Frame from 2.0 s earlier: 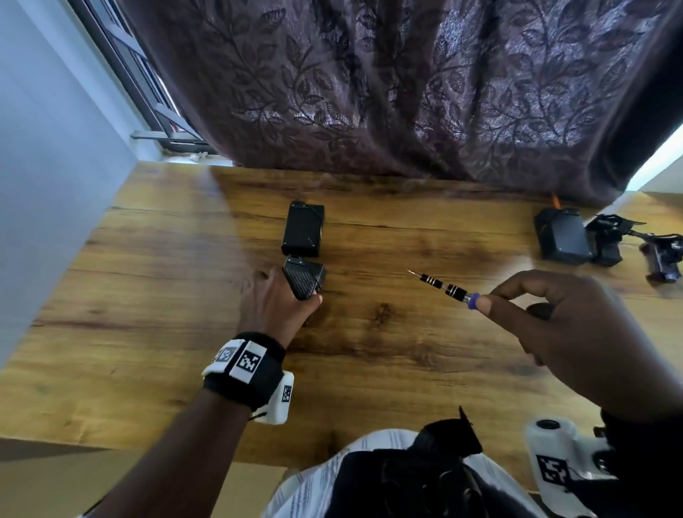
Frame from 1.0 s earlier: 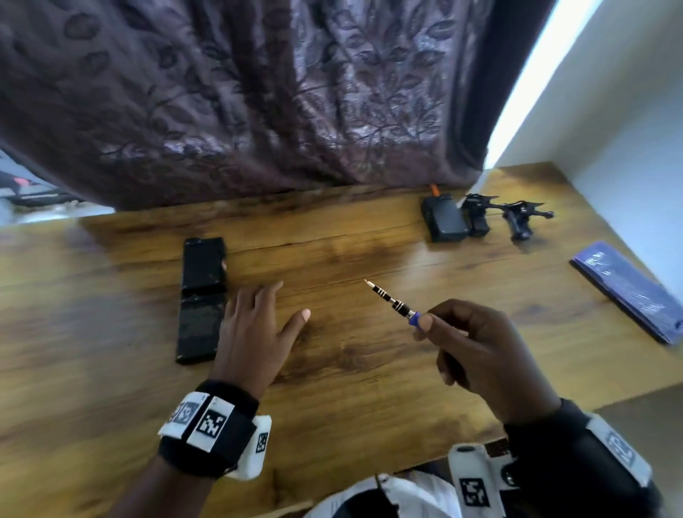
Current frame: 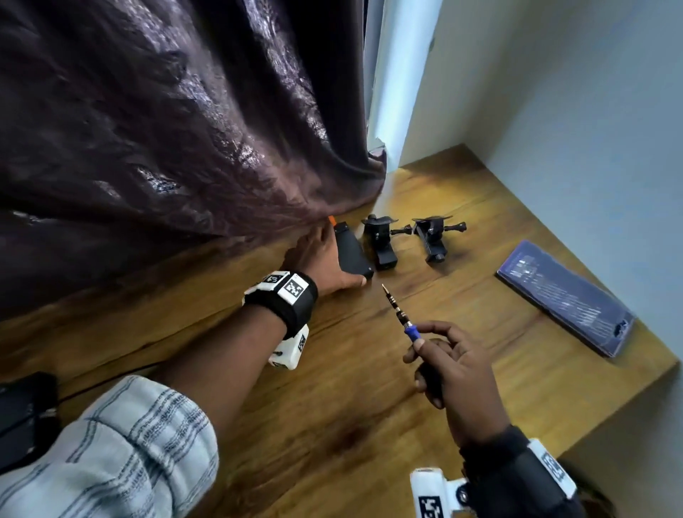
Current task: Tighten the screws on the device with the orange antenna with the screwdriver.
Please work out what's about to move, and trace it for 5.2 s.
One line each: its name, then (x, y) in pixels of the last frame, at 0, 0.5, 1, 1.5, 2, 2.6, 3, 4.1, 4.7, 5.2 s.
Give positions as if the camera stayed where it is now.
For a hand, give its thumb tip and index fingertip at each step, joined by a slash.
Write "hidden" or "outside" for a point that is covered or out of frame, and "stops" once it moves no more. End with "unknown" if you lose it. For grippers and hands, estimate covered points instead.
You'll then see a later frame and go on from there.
black device with orange antenna: (351, 252) (317, 321) (238, 456) outside outside outside outside outside outside outside
blue-handled screwdriver: (412, 333) (371, 324) (323, 377) outside (159, 476) outside outside (256, 491) (294, 516) outside
left hand: (366, 281)/(327, 214) (337, 356)/(296, 286) (292, 496)/(234, 370) outside/(55, 479) outside outside outside/(61, 398) (72, 516)/(81, 377) outside/(76, 401) outside/(108, 381)
right hand: (419, 340)/(415, 330) (380, 335)/(368, 325) (282, 409)/(324, 414) outside outside/(152, 508) outside outside outside/(291, 490) outside outside

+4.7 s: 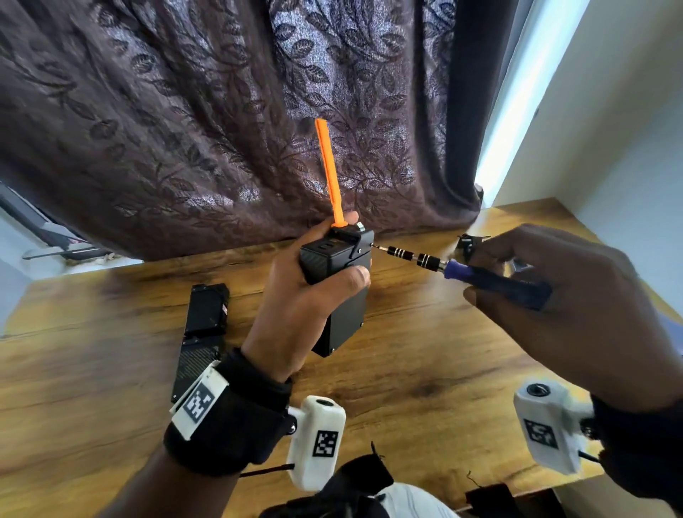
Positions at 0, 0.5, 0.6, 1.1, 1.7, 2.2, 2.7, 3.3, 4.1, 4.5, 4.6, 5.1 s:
black device with orange antenna: (338, 288) (358, 287) (362, 285) (378, 281) (380, 275) (391, 282) (392, 285) (378, 286) (389, 291) stops
blue-handled screwdriver: (452, 269) (476, 267) (481, 268) (499, 265) (493, 259) (509, 265) (514, 279) (493, 270) (487, 282) (492, 284) (493, 285) (500, 287)
left hand: (368, 265)/(359, 215) (391, 263)/(371, 211) (395, 263)/(375, 210) (406, 262)/(392, 210) (416, 257)/(394, 205) (424, 268)/(406, 211) (424, 280)/(408, 214) (385, 250)/(394, 242) (397, 249)/(403, 241) (402, 254)/(409, 249) (401, 254)/(408, 251) (425, 271)/(405, 238)
right hand: (463, 292)/(476, 273) (487, 275)/(493, 276) (491, 272)/(496, 277) (493, 290)/(512, 263) (494, 276)/(508, 268) (508, 271)/(518, 274) (522, 275)/(524, 299) (502, 273)/(492, 256) (506, 286)/(486, 260) (509, 292)/(492, 266) (509, 291)/(494, 266) (509, 309)/(527, 285)

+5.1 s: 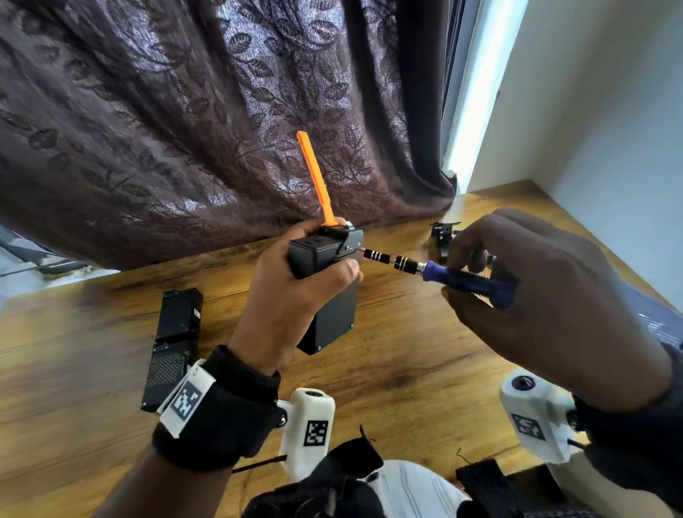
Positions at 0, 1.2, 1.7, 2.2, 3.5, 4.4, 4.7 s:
black device with orange antenna: (328, 287) (325, 279) (325, 274) (329, 275) (296, 273) (273, 238) (272, 238)
blue-handled screwdriver: (431, 271) (428, 266) (428, 265) (434, 274) (407, 283) (394, 297) (393, 296)
left hand: (356, 260)/(345, 228) (354, 261)/(343, 221) (353, 261)/(345, 220) (355, 269)/(345, 223) (268, 229)/(316, 240) (312, 265)/(274, 222) (311, 265)/(272, 222)
right hand: (442, 293)/(454, 267) (444, 251)/(460, 284) (434, 266)/(439, 273) (436, 278)/(435, 284) (410, 298)/(401, 280) (405, 309)/(383, 275) (403, 309)/(380, 275)

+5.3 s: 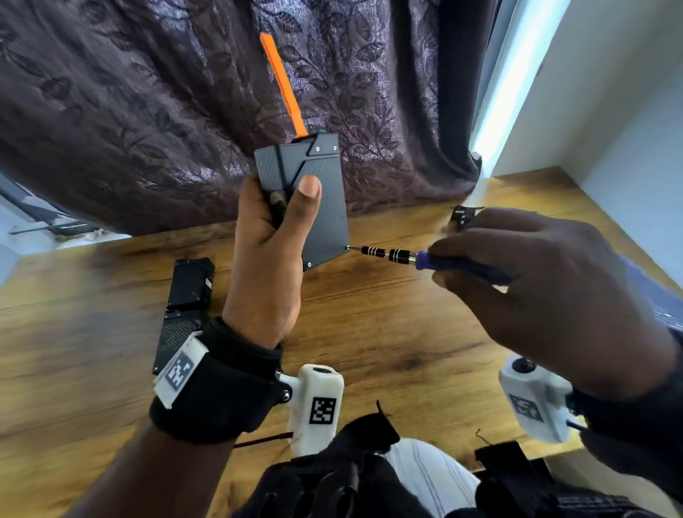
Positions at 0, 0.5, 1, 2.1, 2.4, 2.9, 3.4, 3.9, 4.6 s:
black device with orange antenna: (307, 201) (317, 203) (335, 204) (341, 202) (340, 200) (341, 211) stops
blue-handled screwdriver: (424, 261) (437, 269) (453, 271) (444, 270) (443, 271) stops
left hand: (305, 174)/(299, 167) (321, 181)/(316, 167) (346, 188)/(333, 167) (361, 181)/(339, 170) (362, 179)/(336, 167) (363, 189)/(337, 172) (359, 182)/(334, 167) (364, 180)/(340, 169) (365, 183)/(341, 171)
right hand: (444, 273)/(435, 257) (436, 280)/(453, 280) (462, 264)/(482, 290) (443, 306)/(456, 269) (447, 269)/(460, 291) (438, 303)/(451, 270) (442, 307)/(457, 273) (444, 289)/(461, 278) (435, 291)/(447, 270)

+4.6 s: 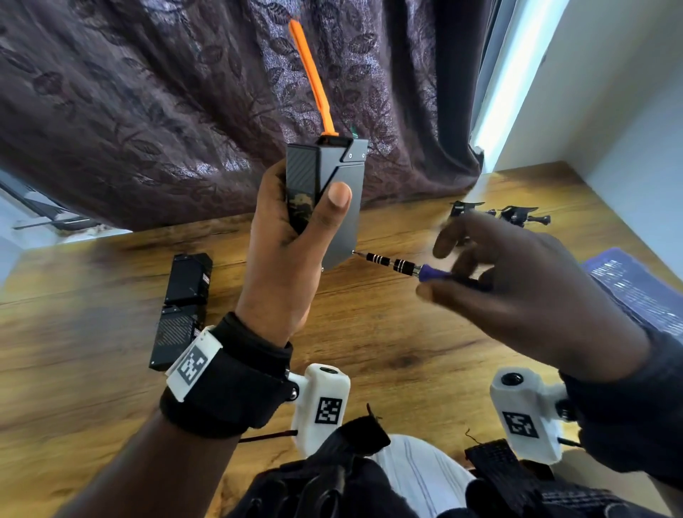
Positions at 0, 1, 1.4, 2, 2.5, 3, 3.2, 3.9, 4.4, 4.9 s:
black device with orange antenna: (328, 202) (266, 215) (244, 222) (250, 223) (252, 194) (242, 197) (238, 188) (253, 207) (262, 217) (238, 209)
blue-handled screwdriver: (427, 273) (374, 291) (340, 295) (349, 293) (349, 266) (330, 264) (333, 264) (330, 277) (335, 283) (322, 280)
left hand: (345, 179)/(328, 166) (265, 197)/(272, 178) (241, 207)/(252, 185) (244, 205)/(257, 185) (245, 171)/(254, 155) (234, 173)/(246, 154) (231, 168)/(243, 154) (247, 196)/(252, 173) (265, 211)/(263, 183) (221, 188)/(242, 180)
right hand: (420, 289)/(434, 268) (370, 324)/(384, 291) (333, 298)/(356, 298) (345, 327)/(351, 287) (342, 296)/(355, 261) (326, 259)/(341, 274) (348, 296)/(338, 271) (332, 280)/(344, 286) (339, 295)/(335, 289) (328, 282)/(318, 276)

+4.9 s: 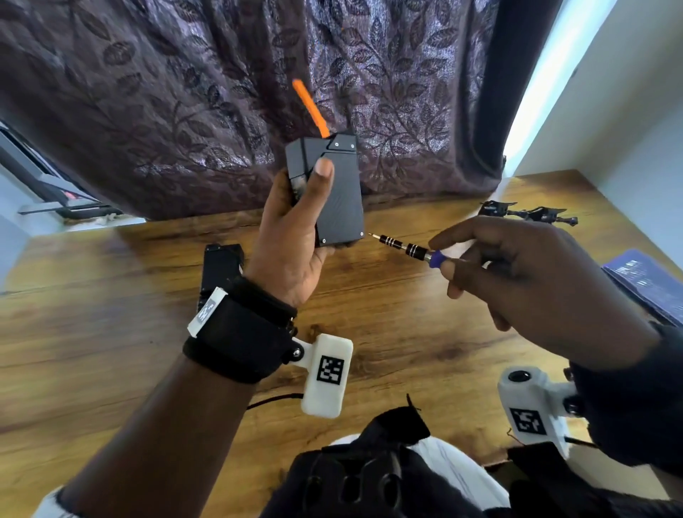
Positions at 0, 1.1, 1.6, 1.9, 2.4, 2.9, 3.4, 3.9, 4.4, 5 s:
black device with orange antenna: (329, 190) (330, 197) (331, 199) (332, 201) (338, 202) (342, 200) (345, 200) stops
blue-handled screwdriver: (437, 258) (399, 274) (399, 275) (401, 277) (419, 252) (418, 260) (417, 262) (418, 269) stops
left hand: (325, 166)/(328, 162) (285, 172)/(326, 182) (286, 175)/(327, 183) (293, 176)/(329, 183) (308, 175)/(332, 174) (316, 171)/(334, 179) (323, 171)/(338, 180) (323, 172)/(339, 183) (321, 168)/(336, 183) (326, 172)/(341, 187)
right hand: (443, 261)/(433, 255) (405, 278)/(380, 250) (408, 279)/(382, 251) (410, 280)/(383, 252) (427, 251)/(427, 255) (417, 255)/(442, 283) (410, 260)/(440, 271) (408, 298)/(432, 266) (407, 293)/(425, 269) (413, 264)/(427, 285)

